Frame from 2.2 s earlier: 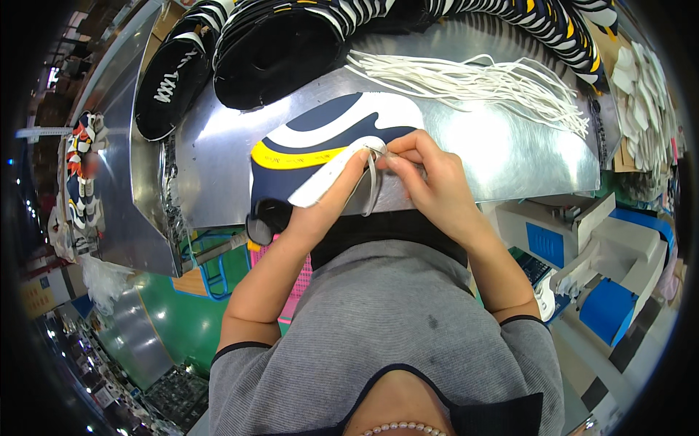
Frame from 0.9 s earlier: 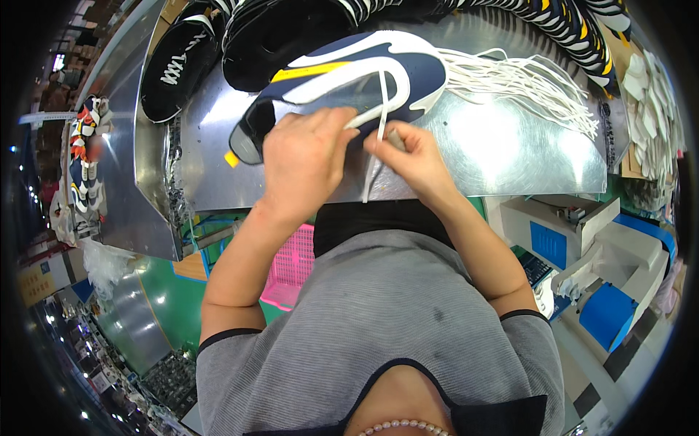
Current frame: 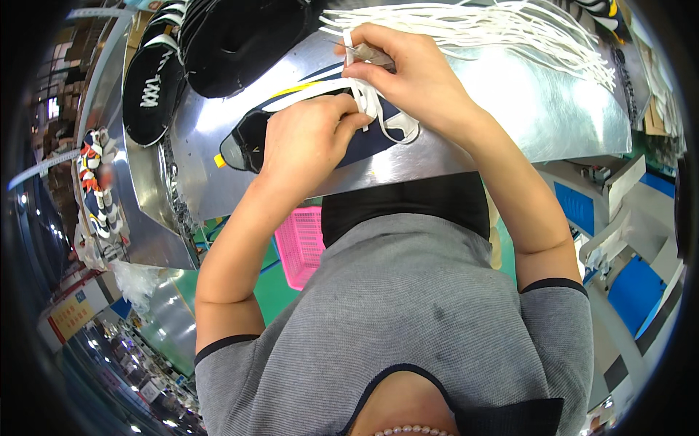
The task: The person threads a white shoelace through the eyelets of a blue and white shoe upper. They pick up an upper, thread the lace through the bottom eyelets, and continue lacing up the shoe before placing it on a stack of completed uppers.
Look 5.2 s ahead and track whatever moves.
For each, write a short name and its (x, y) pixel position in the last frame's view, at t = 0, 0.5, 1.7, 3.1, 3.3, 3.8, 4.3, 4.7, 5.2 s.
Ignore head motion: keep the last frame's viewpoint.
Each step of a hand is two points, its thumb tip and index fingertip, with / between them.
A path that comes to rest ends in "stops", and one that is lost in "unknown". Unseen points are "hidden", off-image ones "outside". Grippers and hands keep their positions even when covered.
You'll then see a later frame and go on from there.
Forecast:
navy and white shoe upper: (328, 114) (341, 118) (319, 114) (348, 100) (350, 108) (349, 112) (349, 105) (347, 107) (350, 125)
white shoelace: (369, 100) (389, 81) (375, 162) (372, 109) (381, 116) (376, 116) (380, 114) (373, 119) (400, 123)
lacing hook tool: (371, 54) (396, 131) (430, 77) (469, 68) (409, 80) (398, 82) (402, 96) hidden hidden
left hand: (362, 118)/(353, 112) (362, 110)/(348, 113) (361, 132)/(366, 138) (300, 74)/(295, 63) (360, 78)/(356, 69) (359, 76)/(363, 99) (360, 95)/(350, 77) (360, 106)/(357, 99) (378, 111)/(376, 102)
right hand: (349, 66)/(349, 50) (389, 132)/(396, 125) (385, 104)/(413, 66) (427, 73)/(430, 55) (378, 85)/(376, 77) (376, 91)/(388, 70) (391, 97)/(400, 88) (383, 107)/(393, 86) (392, 76)/(386, 66)

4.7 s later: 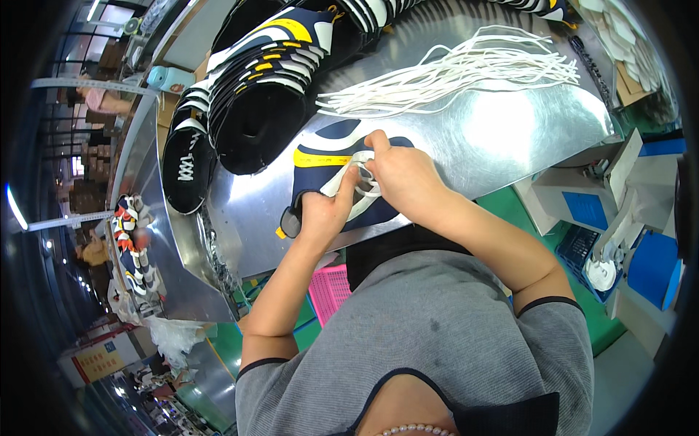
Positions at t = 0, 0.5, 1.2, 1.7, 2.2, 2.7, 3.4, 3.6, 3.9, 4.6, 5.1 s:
navy and white shoe upper: (344, 174) (350, 188) (343, 181) (346, 171) (349, 168) (347, 181) (351, 197) (349, 195) (348, 189) (345, 182) (349, 179)
white shoelace: (366, 180) (389, 179) (295, 182) (371, 165) (368, 167) (364, 200) (374, 194) (368, 195) (371, 198) (360, 198) (361, 204)
lacing hook tool: hidden hidden hidden (388, 190) hidden hidden (372, 158) (372, 161) (380, 179) hidden hidden
left hand: (354, 172)/(352, 166) (369, 172)/(368, 165) (253, 242)/(242, 223) (358, 189)/(341, 176) (370, 201)/(360, 190) (365, 210)/(353, 205) (363, 186)/(337, 164) (353, 181)/(336, 171) (357, 186)/(339, 176) (346, 198)/(326, 180) (351, 208)/(337, 181)
right hand: (371, 169)/(376, 150) (374, 142)/(369, 134) (376, 125)/(377, 114) (386, 194)/(386, 181) (371, 186)/(373, 179) (364, 191)/(358, 181) (352, 173)/(350, 163) (354, 174)/(354, 148) (369, 185)/(379, 176) (363, 184)/(362, 162) (349, 194)/(347, 163)

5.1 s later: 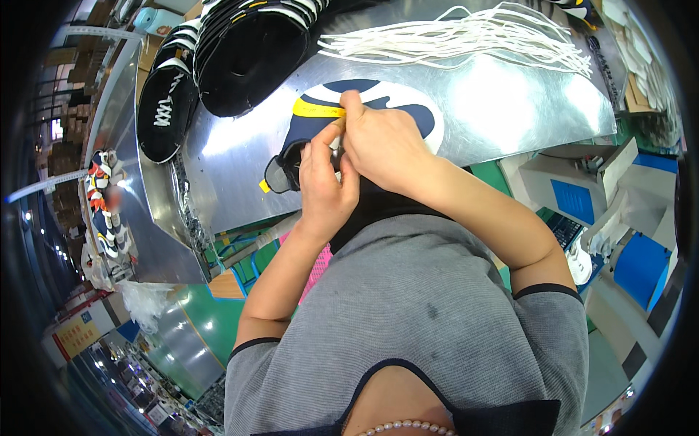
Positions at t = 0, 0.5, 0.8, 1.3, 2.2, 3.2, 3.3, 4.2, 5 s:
navy and white shoe upper: (349, 125) (350, 142) (353, 132) (350, 131) (338, 83) (337, 123) (338, 123) (342, 122) (330, 124)
white shoelace: (363, 153) (364, 159) (369, 146) (377, 126) (364, 96) (365, 111) (366, 113) (371, 110) (358, 142)
lacing hook tool: hidden hidden hidden (414, 98) (418, 120) (404, 110) (400, 96) (399, 145) (370, 133)
left hand: (348, 159)/(337, 126) (356, 161)/(344, 130) (353, 155)/(347, 125) (339, 127)/(323, 111) (356, 130)/(350, 123) (349, 140)/(352, 119) (354, 138)/(355, 116) (370, 139)/(352, 134) (358, 161)/(354, 157)
right hand: (347, 142)/(349, 109) (369, 138)/(368, 114) (360, 139)/(361, 111) (395, 102)/(402, 92) (388, 125)/(389, 113) (380, 119)/(378, 113) (375, 99)/(374, 94) (394, 148)/(402, 143) (372, 138)/(352, 120)

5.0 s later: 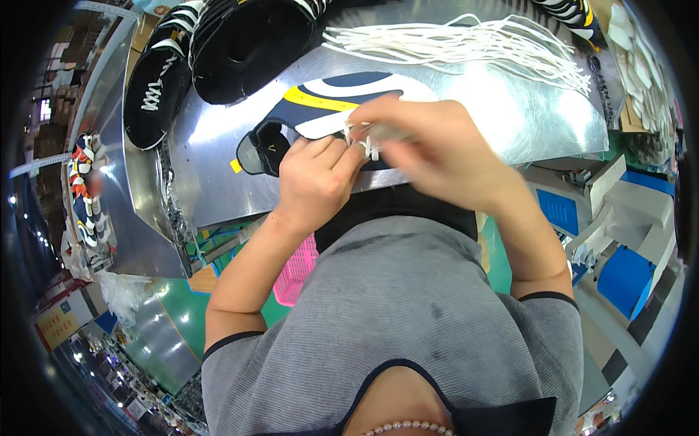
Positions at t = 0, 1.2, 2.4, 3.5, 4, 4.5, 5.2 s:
navy and white shoe upper: (333, 118) (341, 143) (337, 136) (348, 126) (341, 129) (335, 133) (335, 128)
white shoelace: (360, 140) (368, 141) hidden (352, 136) (362, 131) (347, 123) (357, 123)
lacing hook tool: (382, 132) (405, 99) hidden (372, 219) (395, 163) (382, 123) (382, 104)
left hand: (358, 159)/(356, 155) (351, 142)/(315, 102) (343, 140)/(340, 111) (338, 108)/(336, 96) (339, 167)/(329, 146) (352, 159)/(338, 142) (360, 166)/(359, 151)
right hand: (383, 138)/(365, 117) (376, 117)/(373, 107) (362, 134)/(362, 109) (362, 216)/(347, 209) (372, 168)/(376, 159) (351, 127)/(357, 132) (362, 149)/(374, 150)

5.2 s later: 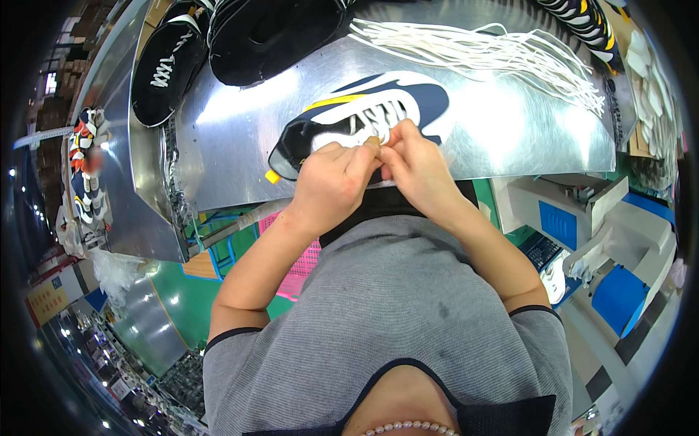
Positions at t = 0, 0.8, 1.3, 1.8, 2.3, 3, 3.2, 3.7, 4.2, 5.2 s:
navy and white shoe upper: (355, 122) (357, 139) (366, 134) (348, 133) (148, 130) (167, 79) stops
white shoelace: (377, 120) (388, 136) (388, 136) (380, 136) (153, 132) (169, 79) stops
lacing hook tool: (404, 103) (405, 82) (404, 106) (418, 85) (406, 67) (392, 78) (419, 89) (339, 103) (343, 116) (359, 124)
navy and white shoe upper: (273, 37) (273, 37) (273, 37) (273, 37) (273, 37) (249, 38) (240, 134) (267, 142) (292, 121) (311, 150)
white shoelace: hidden hidden hidden hidden hidden (411, 68) (393, 87) (346, 144) (330, 135) (357, 155)
left hand: (376, 163)/(376, 147) (370, 173)/(351, 141) (362, 125)/(367, 99) (308, 172)/(292, 152) (181, 80)/(171, 78) (194, 76)/(183, 77) (306, 164)/(291, 120) (251, 138)/(241, 138) (298, 102)/(324, 102) (352, 146)/(350, 125)
right hand: (378, 146)/(389, 148) (392, 78)/(388, 76) (386, 116)/(389, 111) (403, 85)/(396, 85) (399, 73)/(401, 58) (393, 81)/(396, 74) (397, 100)/(398, 94) (323, 112)/(321, 113) (322, 119)/(321, 122) (361, 127)/(369, 115)

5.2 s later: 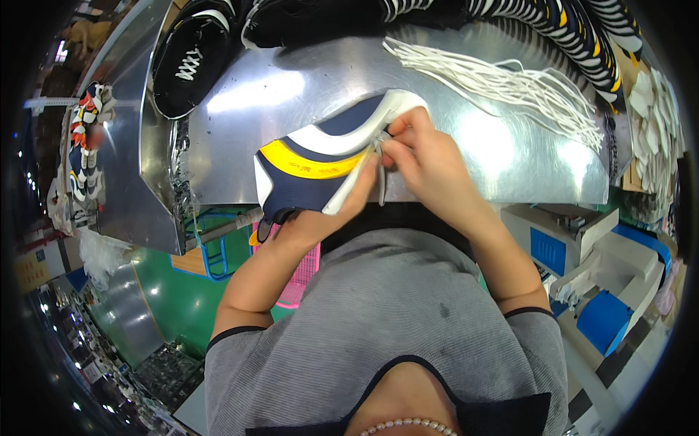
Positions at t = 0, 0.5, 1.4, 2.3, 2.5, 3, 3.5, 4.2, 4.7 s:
lacing hook tool: (384, 140) (435, 124) (455, 238) (424, 84) (424, 149) (416, 146) (418, 156) (466, 108) (473, 116)
navy and white shoe upper: (333, 158) (337, 145) (293, 57) (358, 127) (365, 127) (366, 128) (361, 124) (370, 121) (386, 123)
white shoelace: (380, 169) (376, 170) (403, 135) (404, 121) (391, 109) (396, 110) (394, 119) (392, 186) (414, 165)
left hand: (377, 160)/(377, 139) (357, 148)/(357, 130) (312, 71)/(300, 54) (390, 131)/(375, 133) (391, 126)/(374, 129) (383, 145)/(384, 124) (365, 147)/(380, 135) (405, 147)/(397, 148) (388, 115)/(388, 113)
right hand: (387, 142)/(395, 132) (397, 137)/(411, 109) (438, 244)/(446, 238) (406, 85)/(419, 71) (420, 145)/(424, 145) (412, 145)/(422, 143) (420, 166)/(428, 152) (433, 113)/(448, 99) (452, 113)/(457, 115)

